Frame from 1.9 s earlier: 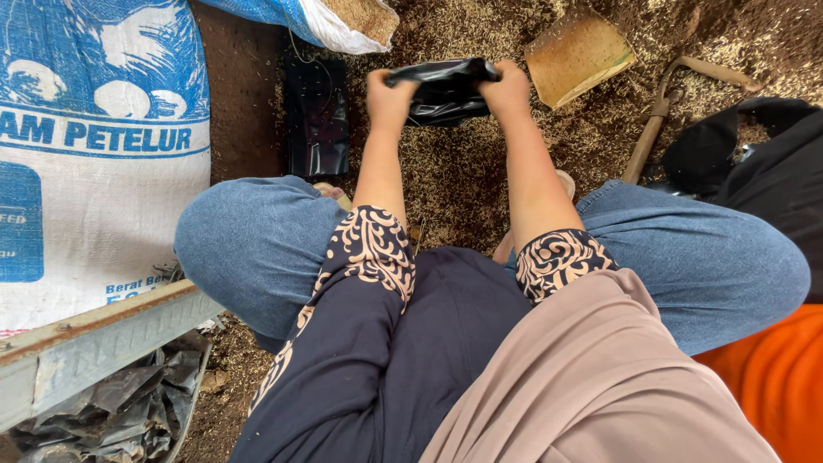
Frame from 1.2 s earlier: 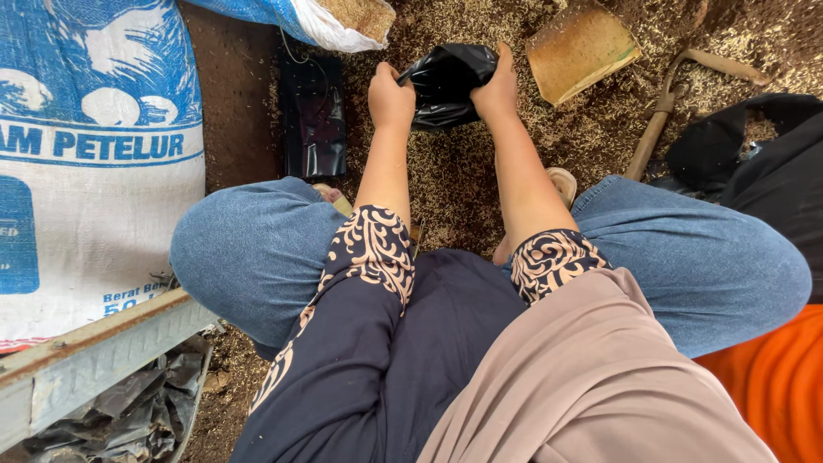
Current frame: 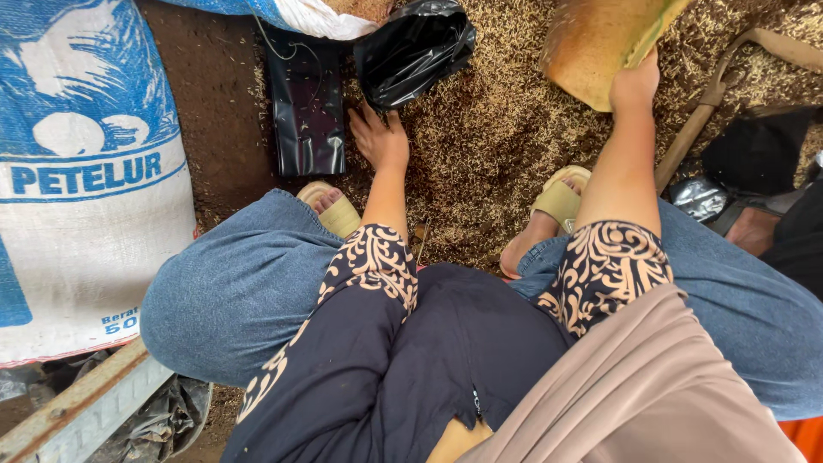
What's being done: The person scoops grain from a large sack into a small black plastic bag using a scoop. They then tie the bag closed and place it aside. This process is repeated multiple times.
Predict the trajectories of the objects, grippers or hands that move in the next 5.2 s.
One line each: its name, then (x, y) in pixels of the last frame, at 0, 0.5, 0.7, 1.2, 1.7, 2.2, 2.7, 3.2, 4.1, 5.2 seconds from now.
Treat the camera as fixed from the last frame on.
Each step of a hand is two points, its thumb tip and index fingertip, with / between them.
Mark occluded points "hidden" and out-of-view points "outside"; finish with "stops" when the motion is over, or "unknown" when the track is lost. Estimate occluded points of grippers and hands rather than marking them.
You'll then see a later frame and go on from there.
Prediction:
black plastic bag: (414, 54) (414, 54) (414, 54) (414, 54) (410, 91) (446, 84) (467, 91) (460, 115) (420, 120) (442, 112)
yellow plastic scoop: (604, 46) (535, 63) (533, 73) (537, 84) (536, 86) (575, 80) (541, 85) (492, 55) (580, 68) (578, 79)
left hand: (391, 113)/(365, 104) (431, 84)/(401, 84) (457, 78)/(427, 74) (485, 93)/(491, 65) (379, 89)/(359, 67) (421, 60)/(403, 25) (486, 85)/(485, 63) (424, 83)/(417, 66) (376, 84)/(381, 82) (414, 54)/(415, 47)
right hand: (620, 67)/(644, 39) (564, 92)/(570, 44) (544, 96)/(555, 64) (546, 79)/(559, 74) (556, 78)/(560, 87) (584, 58)/(591, 56) (541, 68)/(576, 65) (471, 76)/(539, 10) (592, 62)/(640, 50) (605, 51)/(597, 54)

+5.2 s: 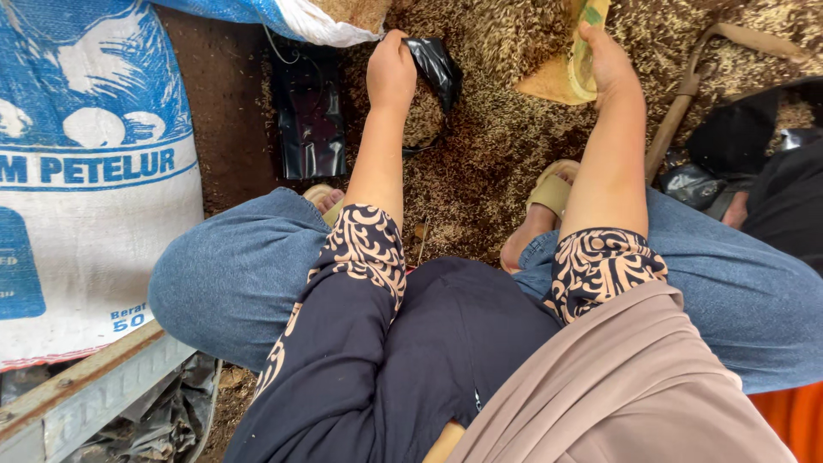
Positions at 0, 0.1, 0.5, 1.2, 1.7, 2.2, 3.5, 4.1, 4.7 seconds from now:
black plastic bag: (431, 90) (438, 87) (438, 98) (427, 83) (436, 84) (464, 79) (444, 55) (463, 70) (475, 67)
yellow plastic scoop: (561, 58) (564, 59) (501, 65) (548, 35) (555, 27) stops
left hand: (403, 41)/(404, 36) (406, 27)/(408, 22) (414, 21)/(411, 9) (385, 34)/(391, 24) (389, 34)/(392, 26) (413, 41)/(418, 40) (423, 98)/(422, 92) (423, 112)/(422, 108) (462, 79)/(449, 73)
right hand: (584, 29)/(578, 35) (585, 26)/(582, 30) (498, 30)/(538, 7) (565, 14)/(616, 3) (467, 86)/(477, 97) (524, 62)/(525, 75) (439, 61)/(457, 72) (472, 88)/(465, 68) (469, 94)/(462, 95)

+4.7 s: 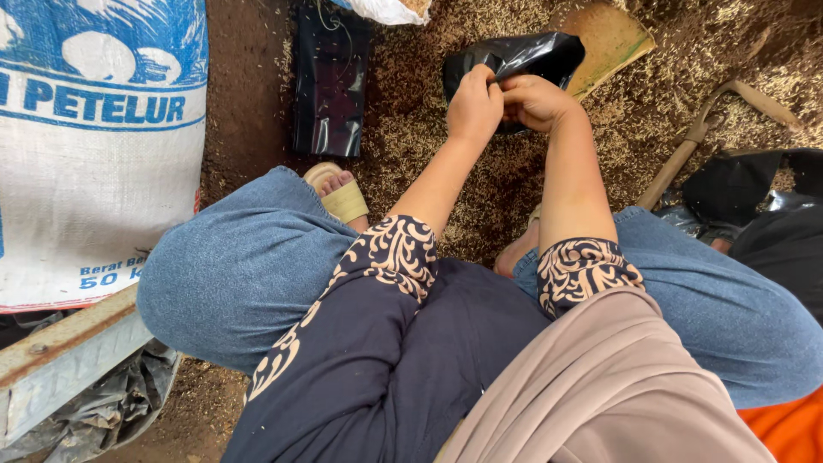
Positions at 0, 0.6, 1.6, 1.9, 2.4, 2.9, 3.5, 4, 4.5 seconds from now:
black plastic bag: (512, 71) (513, 72) (520, 88) (528, 71) (509, 83) (514, 67) (530, 60) (517, 62) (514, 60)
left hand: (502, 81)/(489, 73) (504, 78)/(502, 80) (525, 25)/outside (473, 70)/(470, 68) (484, 106)/(465, 62) (492, 29)/(480, 38) (537, 79)/(525, 84) (471, 54)/(457, 39) (546, 35)/outside
right hand: (500, 98)/(492, 96) (478, 76)/(474, 83) (535, 103)/(543, 113) (570, 58)/(570, 46) (540, 62)/(585, 35) (569, 45)/(564, 35) (500, 88)/(503, 82) (541, 52)/(507, 35) (569, 34)/(582, 28)

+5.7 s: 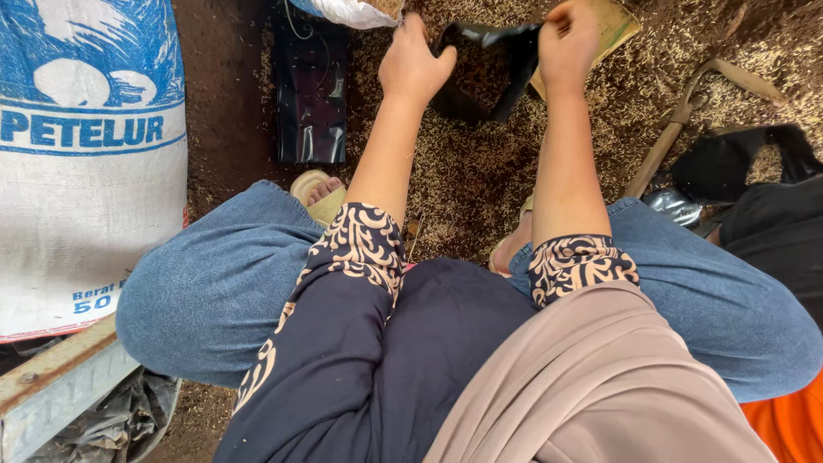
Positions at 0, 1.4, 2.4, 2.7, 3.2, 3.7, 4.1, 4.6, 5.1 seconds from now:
black plastic bag: (486, 72) (489, 65) (500, 57) (494, 58) (473, 79) (459, 67) (459, 67) (459, 67) (445, 77)
yellow plastic scoop: (602, 33) (602, 33) (602, 33) (602, 33) (602, 33) (563, 68) (551, 97) (517, 118) (559, 103)
left hand: (445, 47)/(425, 41) (431, 44)/(422, 53) (433, 37)/(429, 49) (474, 34)/(443, 37) (419, 38)/(415, 42) (392, 98)/(370, 98) (415, 121)/(378, 126) (478, 106)/(449, 108) (452, 111)/(446, 130)
right hand: (549, 28)/(550, 19) (486, 69)/(475, 80) (462, 64)/(455, 70) (507, 47)/(506, 42) (528, 52)/(539, 48) (577, 77)/(615, 69) (594, 92)/(595, 64) (530, 134)/(544, 113) (578, 110)/(585, 103)

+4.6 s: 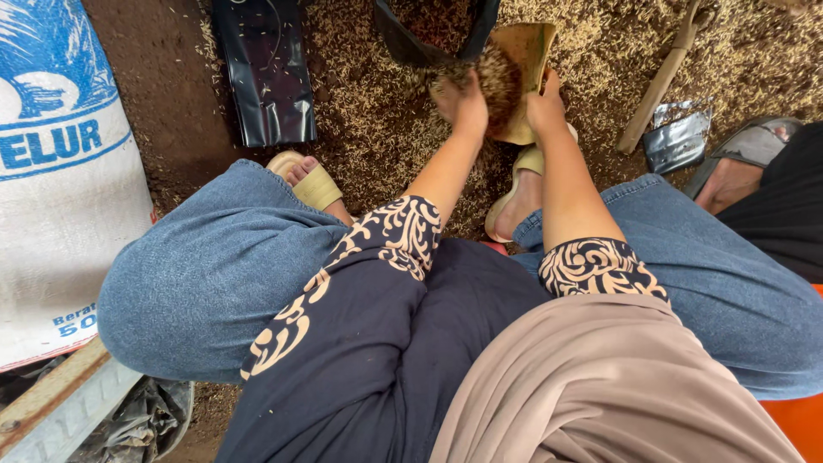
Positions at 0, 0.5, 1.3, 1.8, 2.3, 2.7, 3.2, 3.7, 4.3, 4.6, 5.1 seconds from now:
black plastic bag: (435, 26) (428, 48) (420, 71) (431, 67) (451, 47) (457, 25) (456, 46) (463, 52) (470, 17) (475, 17) (468, 10)
yellow plastic scoop: (517, 80) (564, 57) (535, 19) outside (556, 55) (579, 43) stops
left hand: (471, 72)/(441, 76) (442, 82)/(437, 103) (455, 93)/(453, 110) (456, 83)/(454, 101) (417, 7)/(394, 10) (409, 12)/(388, 9) outside/(391, 22) (406, 9)/(411, 33) (412, 57)/(407, 49) (413, 34)/(401, 24) (395, 14)/(396, 18)
right hand: (531, 98)/(547, 72) (584, 68)/(592, 57) (561, 33)/(575, 7) outside (580, 37)/(620, 32) (496, 8)/(523, 1) outside/(511, 12) (434, 54)/(449, 29) (438, 40)/(456, 26) (478, 10)/outside (428, 11)/(428, 3)

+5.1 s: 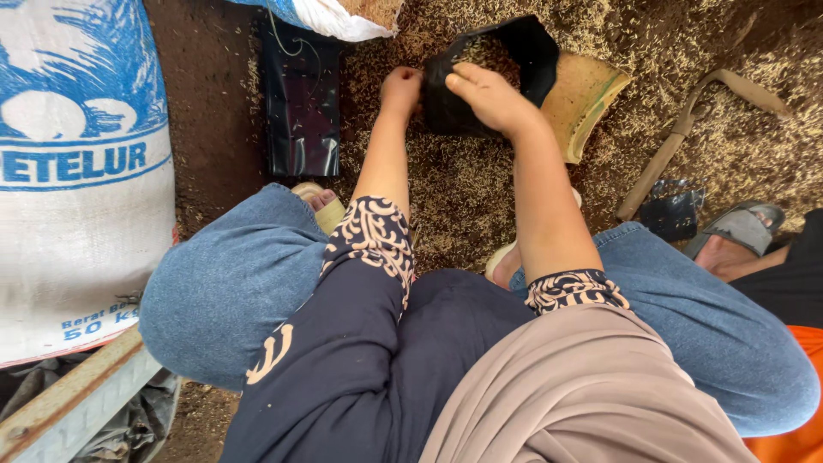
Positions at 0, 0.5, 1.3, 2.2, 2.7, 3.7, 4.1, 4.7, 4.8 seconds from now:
black plastic bag: (494, 75) (490, 88) (495, 104) (510, 112) (493, 99) (481, 115) (478, 107) (476, 97) (476, 97)
yellow plastic scoop: (584, 100) (584, 100) (584, 100) (584, 100) (584, 100) (584, 100) (584, 100) (562, 37) (556, 33)
left hand: (421, 69)/(421, 72) (452, 72)/(442, 73) (464, 89)/(456, 89) (476, 65)/(473, 76) (453, 55)/(438, 70) (442, 86)/(434, 86) (434, 87)/(423, 95) (447, 17)/(422, 7) (459, 1)/outside
right hand: (458, 73)/(456, 65) (541, 84)/(543, 92) (541, 91)/(553, 77) (507, 106)/(485, 100) (473, 105)/(483, 80) (524, 111)/(529, 113) (552, 72)/(546, 84) (590, 50)/(627, 10) (576, 38)/outside

